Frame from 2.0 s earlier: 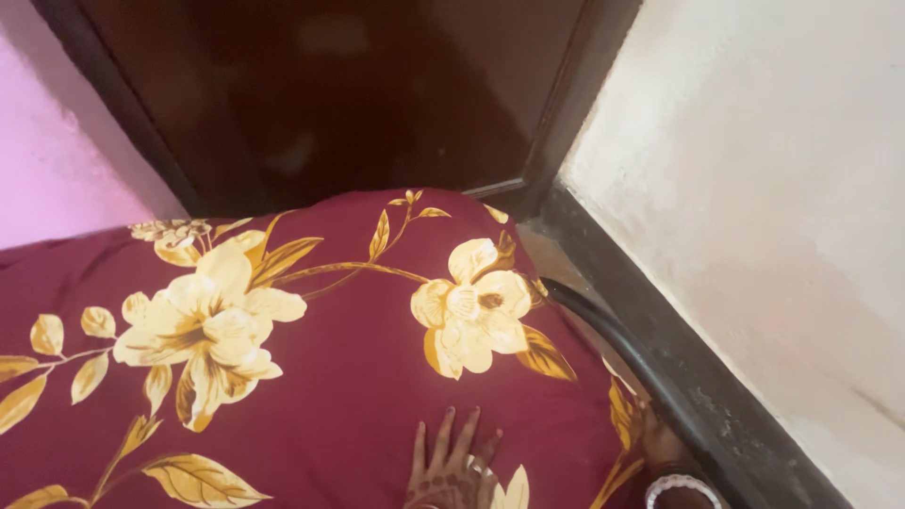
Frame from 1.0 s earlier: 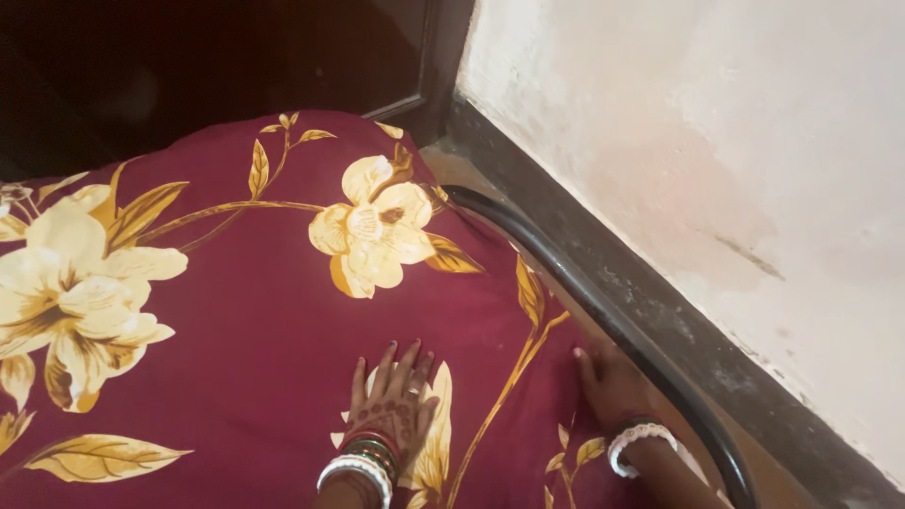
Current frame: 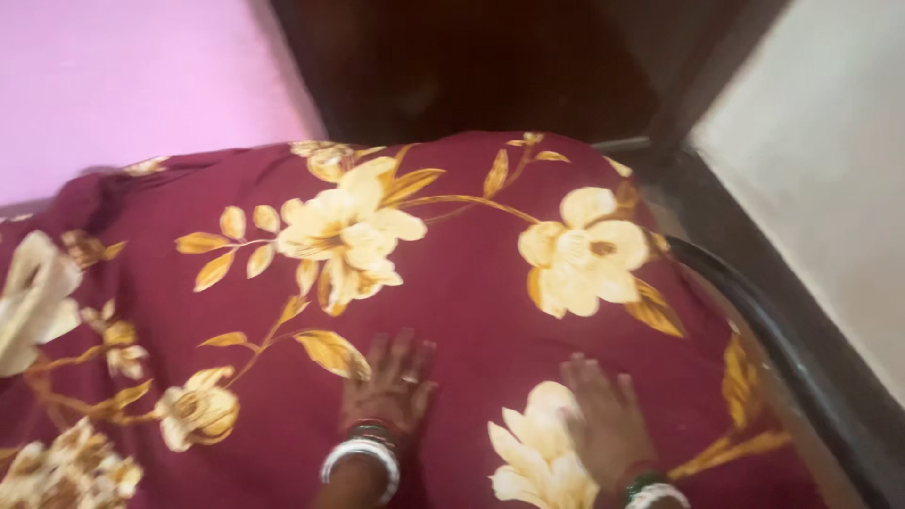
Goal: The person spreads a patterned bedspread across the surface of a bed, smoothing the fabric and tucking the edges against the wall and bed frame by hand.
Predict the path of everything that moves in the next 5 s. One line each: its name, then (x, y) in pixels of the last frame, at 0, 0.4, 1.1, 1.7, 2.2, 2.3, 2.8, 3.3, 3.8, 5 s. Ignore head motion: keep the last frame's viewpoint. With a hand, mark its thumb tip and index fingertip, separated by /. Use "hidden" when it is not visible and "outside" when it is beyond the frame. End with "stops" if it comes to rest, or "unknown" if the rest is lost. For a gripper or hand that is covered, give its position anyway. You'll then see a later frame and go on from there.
maroon floral bedspread: (396, 332) (350, 339) (6, 460) outside outside outside outside outside outside (69, 316)
left hand: (429, 383)/(425, 339) (369, 386)/(365, 339) outside/(191, 482) outside outside outside outside outside outside outside
right hand: (564, 415)/(560, 363) (479, 423)/(480, 371) (434, 421)/(424, 373) (121, 377)/(151, 345) outside outside outside outside (10, 298)/outside (81, 259)/(50, 251)

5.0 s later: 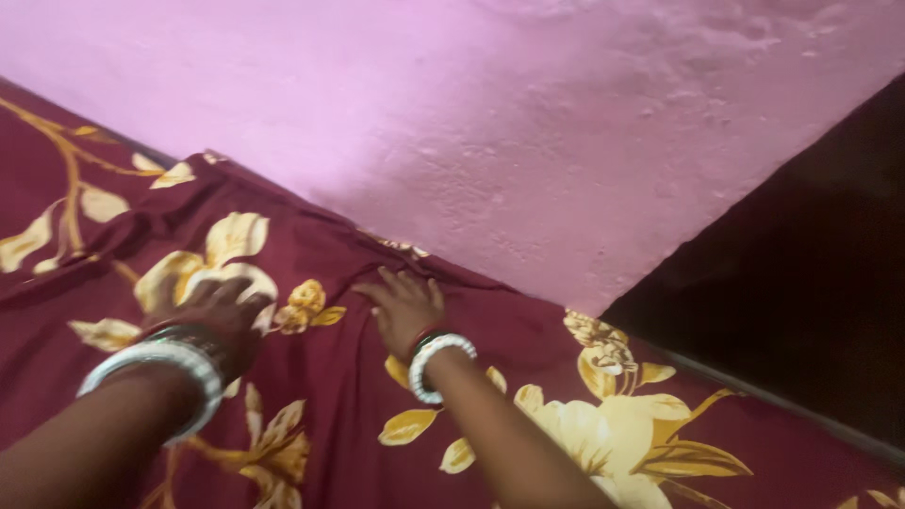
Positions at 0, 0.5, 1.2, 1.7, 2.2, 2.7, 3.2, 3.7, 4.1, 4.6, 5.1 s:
maroon floral bedspread: (339, 368) (313, 349) (358, 368) (357, 368) (337, 368) (337, 357) (344, 353) (358, 355) (370, 366) (378, 368) (402, 392)
left hand: (258, 327)/(264, 297) (319, 291)/(343, 269) (346, 264)/(368, 240) (349, 285)/(376, 249) (375, 277)/(386, 251) (338, 221)/(333, 217) (344, 205)/(343, 196) (337, 203)/(338, 194) (351, 248)/(343, 241) (370, 235)/(361, 229) (329, 315)/(369, 284)
right hand: (375, 311)/(358, 285) (500, 352)/(488, 312) (445, 300)/(454, 261) (455, 280)/(458, 273) (477, 309)/(482, 304) (471, 279)/(463, 261) (474, 321)/(479, 280) (591, 378)/(601, 357) (641, 432)/(631, 422) (647, 380)/(641, 404) (604, 399)/(611, 399)

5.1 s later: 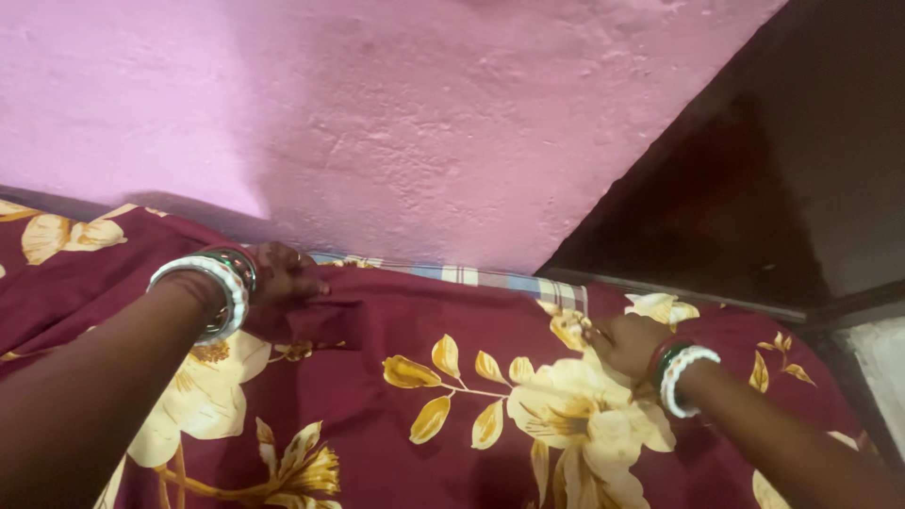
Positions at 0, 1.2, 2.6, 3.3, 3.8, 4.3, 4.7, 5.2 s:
maroon floral bedspread: (410, 389) (392, 370) (269, 380) outside (36, 348) outside outside (122, 371)
left hand: (310, 339)/(338, 294) (329, 241)/(307, 235) (270, 243)/(254, 237) (46, 265)/(34, 240) (4, 201)/(3, 209) outside (180, 329)/(199, 287) (252, 334)/(257, 292)
right hand: (592, 328)/(594, 327) (614, 294)/(618, 302) (377, 311)/(377, 304) (287, 281)/(277, 265) (275, 243)/(278, 239) (252, 303)/(236, 261) (321, 331)/(296, 289) (487, 313)/(466, 277)

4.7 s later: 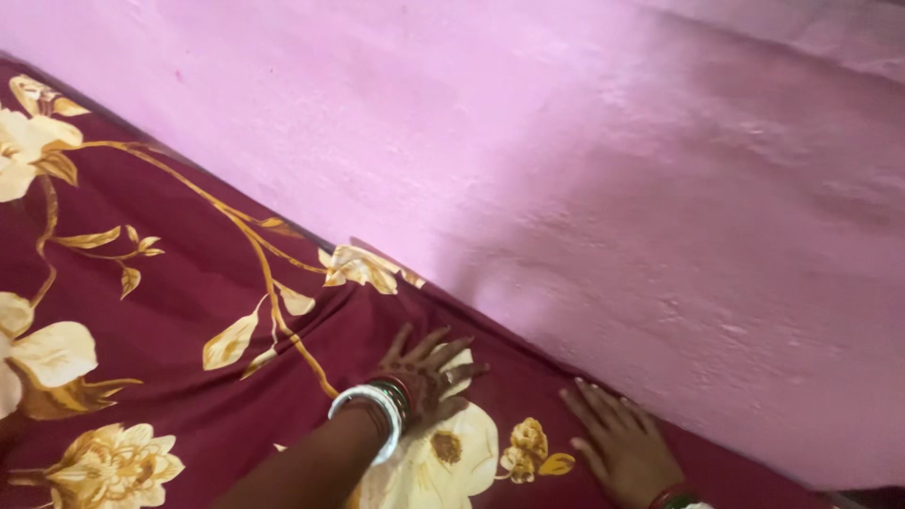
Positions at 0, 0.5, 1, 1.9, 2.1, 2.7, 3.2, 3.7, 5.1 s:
maroon floral bedspread: (283, 368) (423, 421) outside outside outside outside outside outside outside
left hand: (474, 401)/(488, 360) (544, 444)/(546, 394) outside outside outside outside outside outside outside
right hand: (569, 444)/(559, 390) outside/(774, 472) outside outside outside outside outside outside outside

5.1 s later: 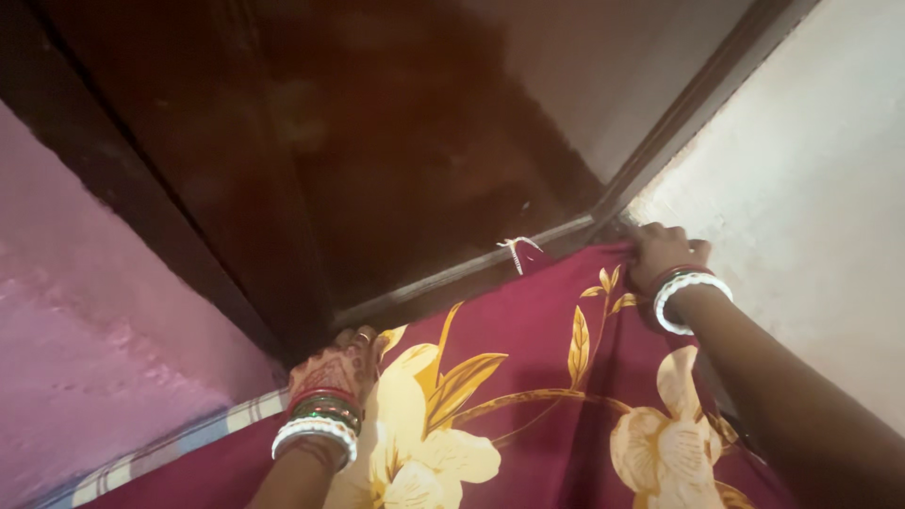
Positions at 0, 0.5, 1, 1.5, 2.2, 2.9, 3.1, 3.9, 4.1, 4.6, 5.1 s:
maroon floral bedspread: (509, 396) (475, 422) (394, 471) (338, 491) (424, 427) (543, 385) (542, 386) (541, 422) (563, 427) (648, 444) (612, 449)
left hand: (383, 338)/(369, 341) (319, 333)/(322, 352) (203, 488)/(174, 463) (100, 456)/(93, 464) (312, 425)/(301, 372) (539, 345)/(521, 305) (537, 307)/(517, 255) (495, 269)/(480, 265) (568, 287)/(550, 271) (559, 341)/(538, 311) (497, 330)/(494, 332)
right hand: (637, 260)/(632, 237) (403, 333)/(374, 311) (261, 435)/(277, 405) (227, 406)/(241, 387) (446, 319)/(432, 311) (610, 287)/(611, 253) (562, 354)/(550, 338) (697, 339)/(691, 335) (684, 385)/(669, 376) (802, 366)/(767, 361) (800, 359)/(791, 333)

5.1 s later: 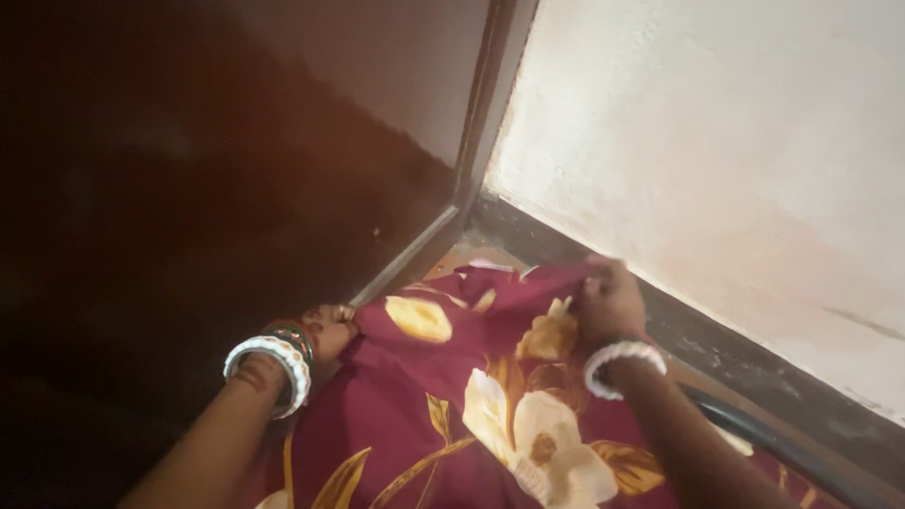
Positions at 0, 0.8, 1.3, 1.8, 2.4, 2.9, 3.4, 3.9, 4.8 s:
maroon floral bedspread: (474, 403) (482, 400) (509, 390) (459, 383) (483, 388) (460, 390) (459, 397) (460, 358) (471, 367)
left hand: (361, 327)/(363, 330) (450, 274)/(417, 286) (492, 193)/(485, 205) (411, 196)/(411, 195) (382, 308)/(388, 318) (351, 304)/(356, 332) (385, 352)/(374, 357) (323, 290)/(321, 297) (351, 297)/(339, 284)
right hand: (590, 286)/(583, 268) (555, 262)/(542, 251) (614, 249)/(593, 224) (528, 280)/(495, 298) (610, 293)/(610, 297) (513, 287)/(512, 280) (455, 288)/(464, 288) (453, 260)/(455, 241) (575, 280)/(575, 258)

